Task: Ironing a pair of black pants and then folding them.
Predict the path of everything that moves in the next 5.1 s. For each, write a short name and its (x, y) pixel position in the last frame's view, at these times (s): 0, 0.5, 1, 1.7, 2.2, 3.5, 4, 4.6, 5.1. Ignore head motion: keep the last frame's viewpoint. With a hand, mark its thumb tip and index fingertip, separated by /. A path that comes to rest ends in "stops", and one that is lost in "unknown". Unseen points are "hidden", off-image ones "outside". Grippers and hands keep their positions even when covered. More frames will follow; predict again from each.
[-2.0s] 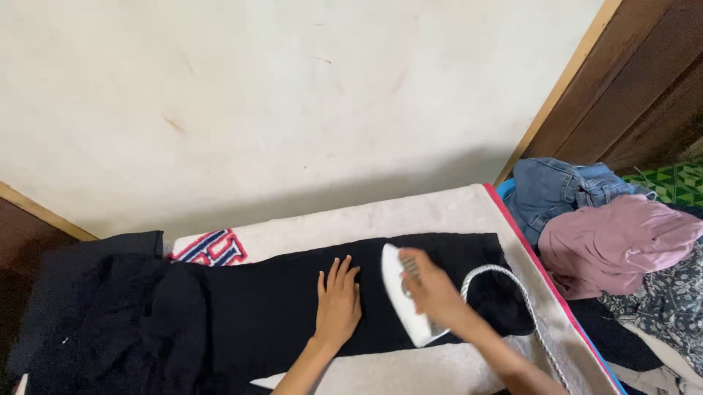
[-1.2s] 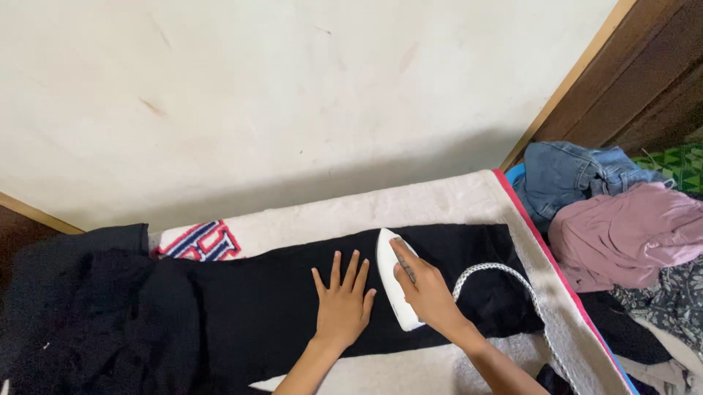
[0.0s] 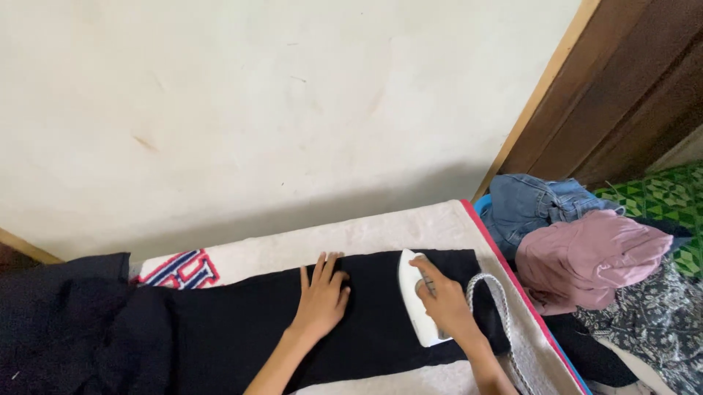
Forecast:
white clothes iron: (426, 300) (390, 318) (415, 303) (415, 303) (409, 298) (430, 302) (460, 305) (469, 265) (480, 311)
left hand: (345, 292)/(341, 275) (354, 264)/(351, 259) (367, 256)/(361, 252) (364, 252)/(366, 250) (366, 260)/(370, 247) (373, 261)/(374, 254) (370, 261)/(372, 255) (375, 267)/(374, 260) (374, 269)/(375, 263)
right hand: (418, 283)/(411, 259) (386, 302)/(376, 279) (458, 248)/(455, 234) (465, 248)/(469, 245) (400, 286)/(407, 261) (420, 283)/(419, 258) (450, 290)/(449, 263) (463, 249)/(462, 228) (470, 291)/(464, 266)

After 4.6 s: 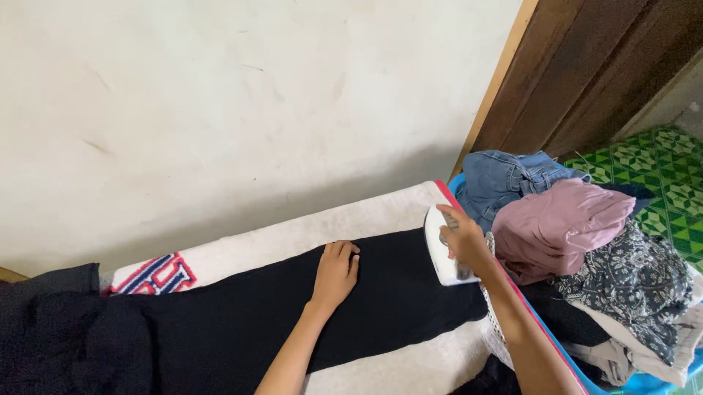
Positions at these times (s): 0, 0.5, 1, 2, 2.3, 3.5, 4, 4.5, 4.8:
white clothes iron: (450, 246) (464, 290) (451, 258) (409, 259) (408, 314) (341, 309) (322, 278) (364, 285) (312, 280)
left hand: (357, 257)/(356, 250) (356, 259)/(356, 252) (356, 262)/(356, 251) (344, 259)/(345, 249) (304, 257)/(303, 248) (278, 253)/(274, 255) (251, 278)/(237, 274) (149, 298)/(141, 294) (124, 292)/(123, 289)
right hand: (443, 230)/(440, 209) (452, 271)/(445, 247) (442, 245)/(436, 218) (396, 249)/(393, 221) (392, 302)/(384, 270) (325, 298)/(310, 268) (308, 270)/(295, 243) (350, 281)/(339, 265) (305, 279)/(290, 267)

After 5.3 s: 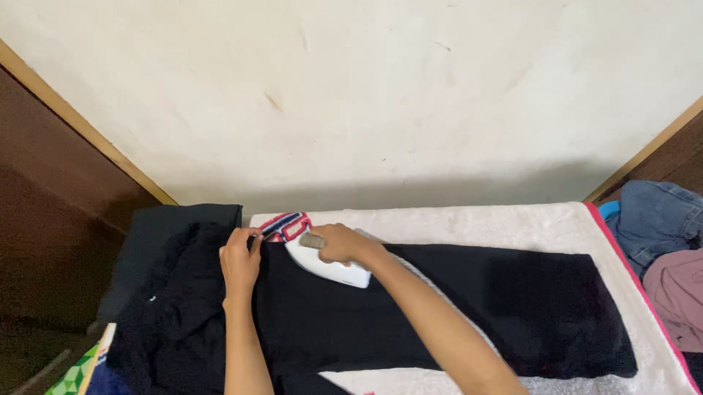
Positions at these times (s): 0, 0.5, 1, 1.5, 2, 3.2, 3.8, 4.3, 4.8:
white clothes iron: (330, 258) (527, 302) (333, 285) (456, 320) (427, 326) (300, 301) (451, 295) (499, 309) (477, 295)
left hand: (260, 236)/(256, 233) (259, 238)/(256, 235) (257, 236)/(254, 233) (255, 236)/(251, 233) (285, 302)/(287, 279) (261, 319)/(252, 282) (266, 316)/(264, 284) (380, 249)/(378, 246) (394, 256)/(391, 249)
right hand: (334, 258)/(315, 248) (517, 297)/(501, 276) (337, 286)/(318, 273) (455, 321)/(432, 290) (425, 332)/(409, 312) (296, 294)/(288, 272) (442, 290)/(434, 275) (492, 301)/(494, 278) (462, 286)/(458, 263)

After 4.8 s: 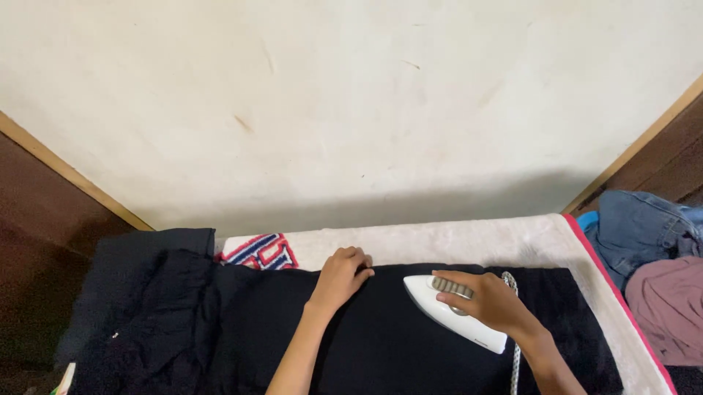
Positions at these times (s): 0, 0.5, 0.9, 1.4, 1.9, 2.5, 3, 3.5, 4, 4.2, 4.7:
white clothes iron: (456, 309) (444, 303) (415, 291) (385, 290) (353, 285) (302, 284) (272, 288) (455, 301) (665, 250) (615, 213) (580, 225)
black pants: (330, 331) (330, 331) (330, 331) (330, 331) (330, 331) (330, 331) (330, 331) (330, 331) (330, 331) (330, 331) (313, 341)
left hand: (372, 272)/(369, 265) (366, 258)/(365, 256) (349, 275)/(345, 268) (311, 281)/(311, 275) (273, 280)/(270, 277) (231, 271)/(228, 264) (216, 269)/(217, 260) (211, 260)/(210, 253) (231, 277)/(223, 265) (262, 368)/(249, 355) (248, 381)/(243, 368)
right hand: (440, 301)/(436, 277) (426, 287)/(427, 268) (393, 278)/(394, 262) (364, 281)/(367, 267) (331, 278)/(333, 264) (281, 284)/(282, 269) (251, 286)/(254, 269) (444, 275)/(450, 255) (650, 247)/(680, 236) (611, 238)/(627, 224) (567, 248)/(588, 236)

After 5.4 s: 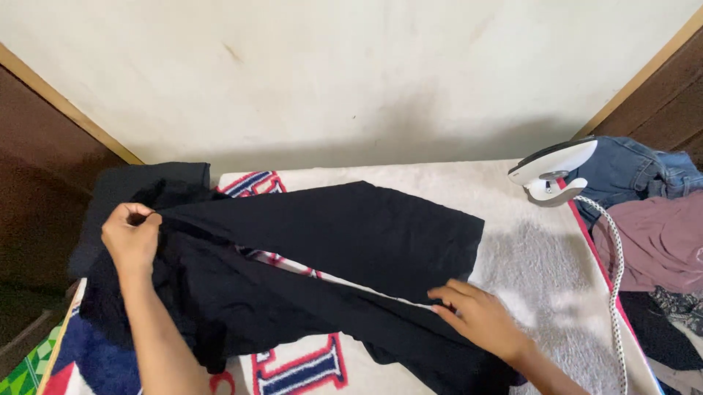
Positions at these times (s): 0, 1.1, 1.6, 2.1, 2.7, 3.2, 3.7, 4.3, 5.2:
black pants: (291, 263) (289, 274) (276, 276) (279, 275) (277, 277) (276, 277) (280, 275) (327, 281) (320, 205)
left hand: (154, 215)/(151, 217) (129, 250)/(127, 248) (146, 246)/(143, 243) (153, 248)/(149, 244) (144, 258)/(141, 253) (146, 258)/(143, 254) (155, 254)/(156, 248) (164, 290)/(163, 283) (184, 200)/(184, 186)
right hand: (435, 313)/(432, 299) (480, 290)/(479, 284) (472, 283)/(471, 273) (478, 267)/(478, 256) (471, 263)/(473, 243) (439, 253)/(434, 250) (476, 215)/(470, 209) (652, 157)/(650, 148) (670, 189)/(670, 178)

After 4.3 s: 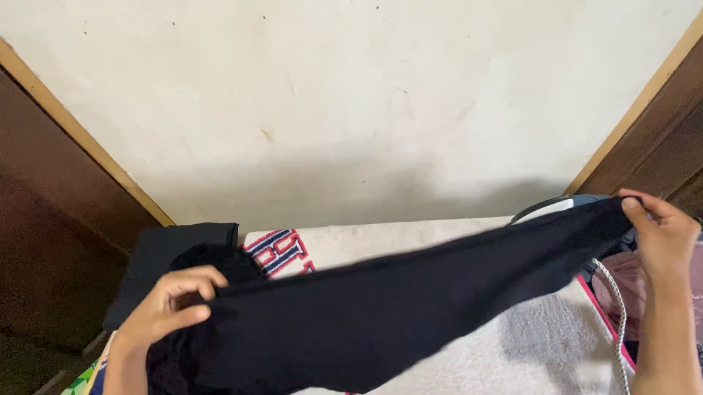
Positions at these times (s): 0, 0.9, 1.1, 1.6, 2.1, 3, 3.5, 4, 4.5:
black pants: (346, 320) (337, 251) (352, 258) (356, 319) (363, 324) (367, 326) (359, 319) (343, 332) (361, 328)
left hand: (208, 325)/(207, 319) (227, 246)/(228, 235) (224, 301)/(229, 287) outside/(285, 394) (182, 308)/(158, 315) (231, 256)/(216, 258) (139, 250)/(134, 274) outside outside
right hand: (621, 205)/(619, 197) (649, 232)/(647, 222) (646, 281)/(643, 273) (574, 333)/(557, 325) (465, 295)/(456, 285) (476, 290)/(472, 275) (478, 288)/(474, 274) (461, 264)/(454, 247) (489, 275)/(491, 264)

